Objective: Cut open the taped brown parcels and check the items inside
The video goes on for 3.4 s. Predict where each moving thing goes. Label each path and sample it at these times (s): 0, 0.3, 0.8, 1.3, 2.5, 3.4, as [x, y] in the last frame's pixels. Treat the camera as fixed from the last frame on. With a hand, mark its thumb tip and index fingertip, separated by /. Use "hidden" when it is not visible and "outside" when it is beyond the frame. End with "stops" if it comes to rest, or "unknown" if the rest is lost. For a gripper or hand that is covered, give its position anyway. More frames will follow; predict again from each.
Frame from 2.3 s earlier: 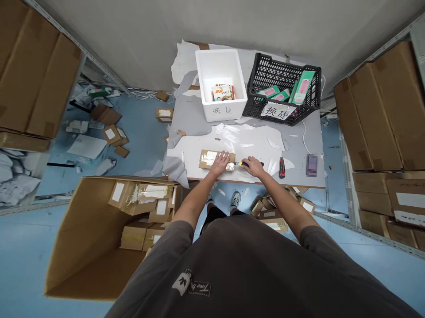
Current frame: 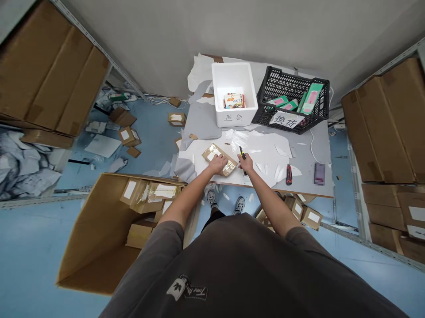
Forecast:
yellow and black utility knife: [243, 160] [248, 173] [249, 166] [249, 178] [252, 165] [252, 168]
left hand: [223, 173]/[227, 164] [228, 172]/[230, 163] [227, 172]/[230, 160] [228, 173]/[231, 157] [229, 164]/[232, 157] [229, 164]/[230, 159]
right hand: [236, 154]/[240, 157] [239, 166]/[242, 170] [239, 166]/[242, 169] [234, 169]/[241, 174] [242, 166]/[244, 164] [244, 167]/[246, 167]

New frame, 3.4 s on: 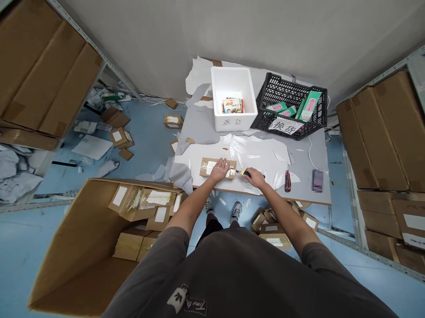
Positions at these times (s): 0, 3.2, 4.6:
yellow and black utility knife: [252, 175] [235, 175] [229, 165]
left hand: [228, 170]/[229, 164] [217, 174]/[213, 171] [226, 172]/[216, 154]
right hand: [243, 174]/[245, 174] [229, 169]/[232, 172] [227, 176]/[227, 170]

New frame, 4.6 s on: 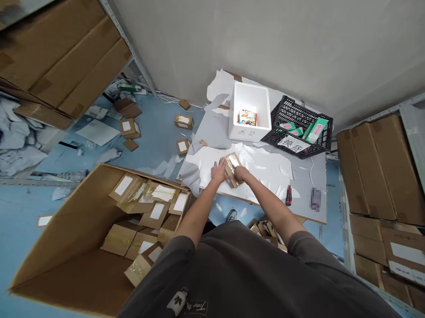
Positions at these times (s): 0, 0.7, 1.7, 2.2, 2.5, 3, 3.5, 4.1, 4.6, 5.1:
small taped brown cardboard parcel: [232, 169] [235, 168] [228, 172] [229, 172] [228, 172] [226, 174] [226, 176] [225, 176] [226, 177] [229, 174]
yellow and black utility knife: [238, 171] [257, 196] [251, 188] [250, 194] [258, 194] [257, 186] [256, 182] [255, 179] [243, 188] [244, 172]
left hand: [235, 178]/[227, 160] [233, 176]/[232, 164] [233, 187]/[238, 175] [232, 186]/[238, 176] [237, 178]/[240, 172] [236, 177]/[238, 171] [236, 179]/[238, 172] [237, 177]/[238, 173] [222, 175]/[223, 166] [226, 178]/[222, 170]
right hand: [235, 181]/[236, 176] [250, 190]/[251, 192] [245, 181]/[246, 187] [242, 186]/[246, 191] [252, 185]/[254, 192] [247, 184]/[248, 183] [246, 181]/[247, 179] [247, 180]/[248, 178] [236, 181]/[241, 185] [235, 172]/[243, 172]

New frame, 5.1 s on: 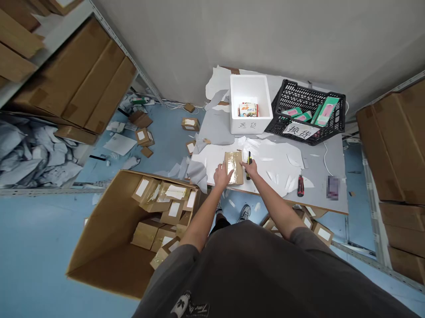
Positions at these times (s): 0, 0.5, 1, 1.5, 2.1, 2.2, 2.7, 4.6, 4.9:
small taped brown cardboard parcel: [234, 168] [224, 165] [224, 169] [223, 169] [224, 168] [224, 169] [224, 171] [225, 173] [227, 173]
yellow and black utility knife: [249, 165] [245, 163] [252, 180] [251, 186] [255, 180] [255, 178] [254, 174] [263, 177] [263, 177]
left hand: [231, 172]/[226, 164] [229, 180]/[233, 170] [234, 183]/[235, 170] [234, 183]/[235, 170] [234, 171]/[238, 166] [235, 171]/[238, 166] [233, 172]/[237, 168] [237, 167]/[236, 163] [223, 157]/[223, 159]
right hand: [240, 166]/[247, 165] [238, 158]/[244, 160] [243, 175]/[247, 178] [238, 181]/[244, 183] [248, 176]/[248, 178] [246, 177]/[246, 176] [245, 176]/[246, 173] unknown

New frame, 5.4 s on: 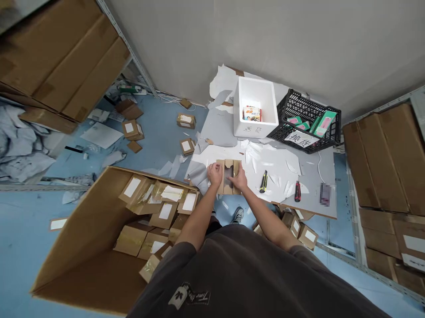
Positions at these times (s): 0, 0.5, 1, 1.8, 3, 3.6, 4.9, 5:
small taped brown cardboard parcel: [228, 177] [230, 174] [228, 177] [227, 175] [226, 172] [223, 171] [214, 162] [214, 162]
translucent white protective wrap: hidden [230, 175] [230, 175] [225, 173] hidden [223, 166] [243, 174] [239, 174]
left hand: [219, 166]/[220, 165] [229, 181]/[230, 189] [231, 197]/[231, 193] [234, 194]/[232, 193] [231, 190]/[230, 190] [226, 189]/[225, 190] [228, 177]/[229, 175] [233, 182]/[232, 179]
right hand: [231, 174]/[239, 163] [242, 170]/[243, 165] [241, 171]/[244, 169] [232, 174]/[226, 164] unknown

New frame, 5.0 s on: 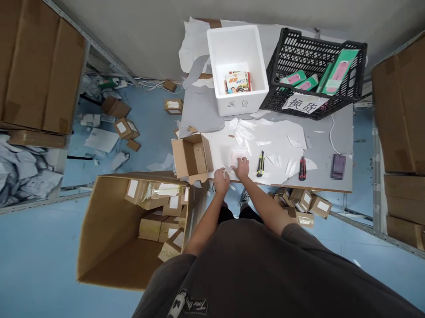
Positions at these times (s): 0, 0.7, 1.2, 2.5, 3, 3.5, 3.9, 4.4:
yellow and black utility knife: [260, 164] [260, 164] [263, 162] [275, 164] stops
translucent white protective wrap: [232, 160] [243, 158] [247, 161] [248, 155] [255, 160] [257, 160] [274, 163] [276, 162]
small orange printed product box: [236, 159] [242, 160] [247, 162] [247, 159] [253, 162] [253, 162] [254, 164] [254, 160]
left hand: [224, 171]/[225, 167] [227, 175]/[222, 165] [224, 176]/[219, 166] [232, 175]/[231, 161] [227, 174]/[226, 163] [225, 176]/[224, 163] [246, 172]/[250, 162] [248, 168]/[249, 160]
right hand: [234, 165]/[237, 159] [244, 161]/[246, 163] [256, 165]/[255, 162] [237, 163]/[246, 155] [259, 165]/[258, 161] [257, 165]/[256, 164] [272, 168]/[274, 160] [254, 171]/[255, 162]

